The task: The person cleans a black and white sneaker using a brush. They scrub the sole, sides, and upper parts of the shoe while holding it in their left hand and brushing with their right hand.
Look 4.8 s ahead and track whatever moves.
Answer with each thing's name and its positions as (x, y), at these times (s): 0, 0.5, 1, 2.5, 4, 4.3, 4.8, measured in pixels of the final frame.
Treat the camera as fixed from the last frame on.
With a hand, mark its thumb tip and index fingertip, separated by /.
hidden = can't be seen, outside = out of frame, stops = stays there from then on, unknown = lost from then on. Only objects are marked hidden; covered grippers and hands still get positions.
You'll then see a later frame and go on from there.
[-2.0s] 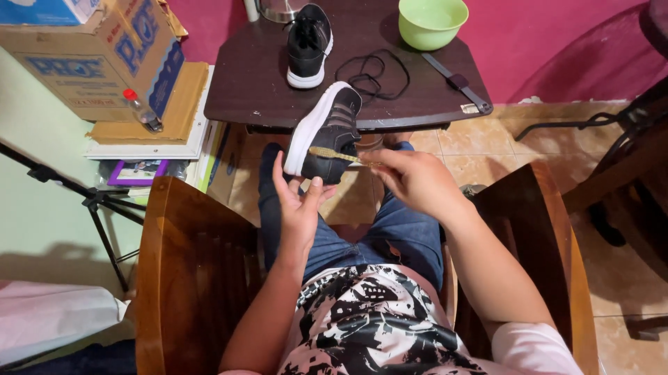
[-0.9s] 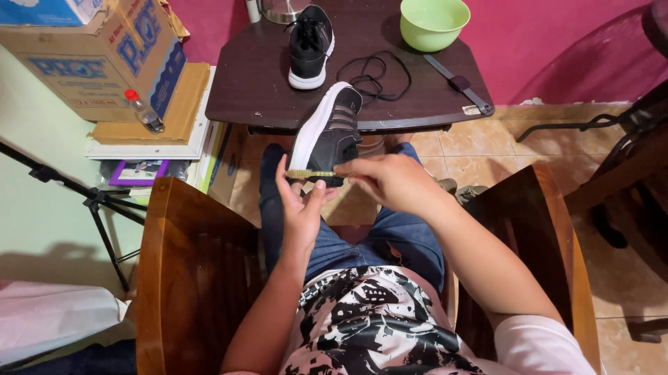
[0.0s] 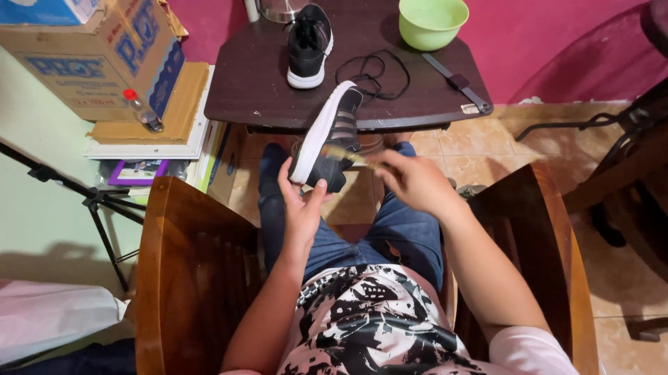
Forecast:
unlaced black and white sneaker: (330, 134) (331, 134) (331, 137) (320, 143) (310, 141) (313, 141) (319, 144)
yellow toothbrush: (353, 157) (348, 172) (358, 155) (340, 167) (353, 114) (346, 117) (357, 115)
left hand: (320, 183)/(285, 160) (321, 183)/(286, 160) (323, 185)/(290, 161) (293, 183)/(275, 176) (275, 177)/(263, 178) (281, 178)/(266, 174) (294, 181)/(272, 171)
right hand: (377, 175)/(371, 164) (365, 181)/(360, 175) (380, 171)/(377, 161) (357, 174)/(349, 166) (361, 137)/(357, 121) (354, 138)/(351, 124) (365, 134)/(360, 122)

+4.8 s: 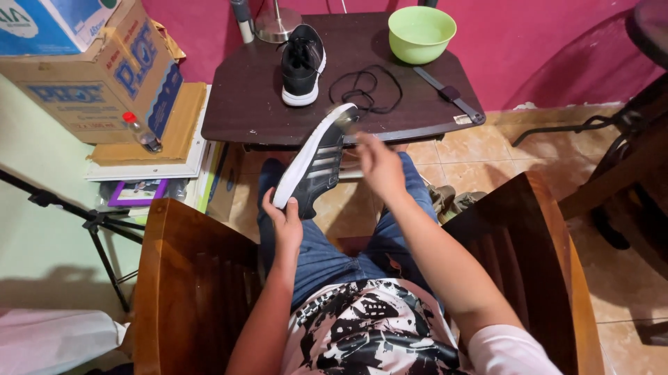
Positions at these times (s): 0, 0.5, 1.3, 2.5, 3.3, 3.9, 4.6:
unlaced black and white sneaker: (316, 160) (316, 159) (308, 156) (302, 152) (312, 155) stops
yellow toothbrush: (352, 132) (351, 136) (327, 137) (336, 126) (332, 141) (351, 127) (359, 127)
left hand: (292, 198)/(270, 189) (294, 199)/(274, 191) (281, 197)/(270, 195) (271, 194)/(275, 197) (289, 196)/(273, 195) stops
right hand: (361, 150)/(356, 139) (355, 154)/(353, 141) (335, 154)/(332, 141) (347, 145)/(343, 134) (345, 157)/(338, 145) (355, 151)/(351, 138) (362, 149)/(360, 137)

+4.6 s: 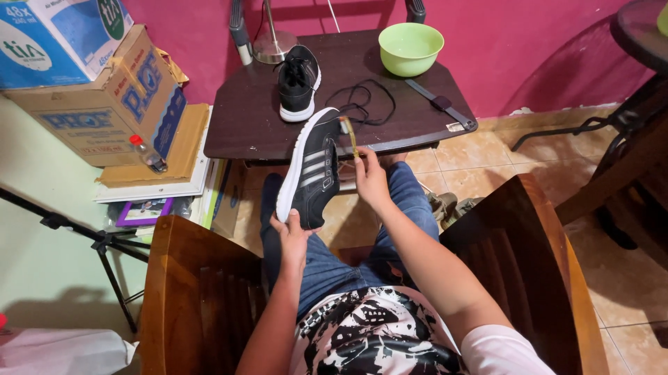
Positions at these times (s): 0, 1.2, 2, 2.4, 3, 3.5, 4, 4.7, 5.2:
yellow toothbrush: (353, 140) (346, 142) (340, 146) (338, 149) (347, 142) (347, 141) (337, 147) (326, 180) (320, 189)
left hand: (290, 209)/(275, 211) (292, 210)/(275, 209) (294, 209)/(276, 207) (293, 209)/(275, 208) (293, 209)/(275, 208) (293, 210)/(275, 208) (293, 211)/(276, 210) (301, 210)/(279, 206) (309, 208)/(280, 201)
right hand: (357, 161)/(355, 148) (353, 163)/(349, 151) (352, 161)/(345, 154) (346, 168)/(343, 156) (362, 161)/(353, 154) (357, 157)/(352, 150) (348, 167)/(343, 155) (347, 191)/(338, 182) (341, 199)/(331, 189)

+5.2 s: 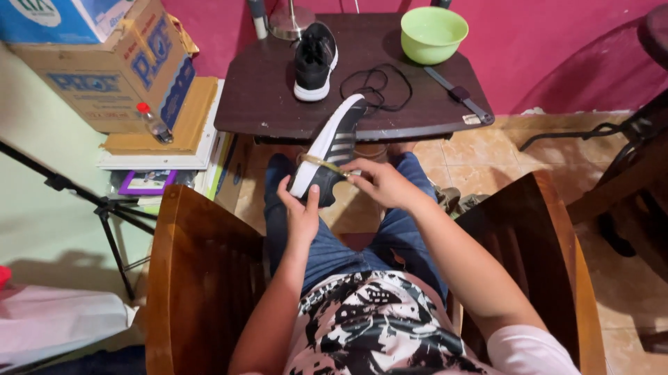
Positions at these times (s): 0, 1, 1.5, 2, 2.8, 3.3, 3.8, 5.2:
yellow toothbrush: (332, 168) (361, 163) (360, 161) (348, 173) (332, 177) (340, 173) (367, 178) (357, 187)
left hand: (318, 187)/(289, 177) (335, 200)/(284, 175) (335, 200)/(286, 169) (334, 198)/(288, 167) (333, 194)/(288, 164) (332, 196)/(287, 168) (336, 201)/(275, 173) (320, 190)/(300, 186)
right hand: (351, 180)/(342, 169) (376, 180)/(369, 171) (380, 182)/(373, 170) (371, 184)/(371, 180) (357, 181)/(354, 175) (362, 181)/(359, 175) (375, 196)/(373, 188) (364, 208)/(359, 191)

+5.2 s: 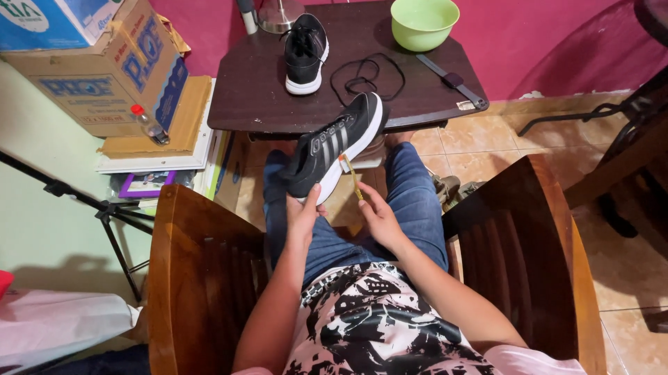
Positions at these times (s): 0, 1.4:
unlaced black and white sneaker: (334, 147) (314, 151)
yellow toothbrush: (354, 179) (370, 167)
left hand: (317, 184)/(297, 181) (307, 188)/(267, 164)
right hand: (361, 200)/(356, 183) (374, 192)/(371, 179)

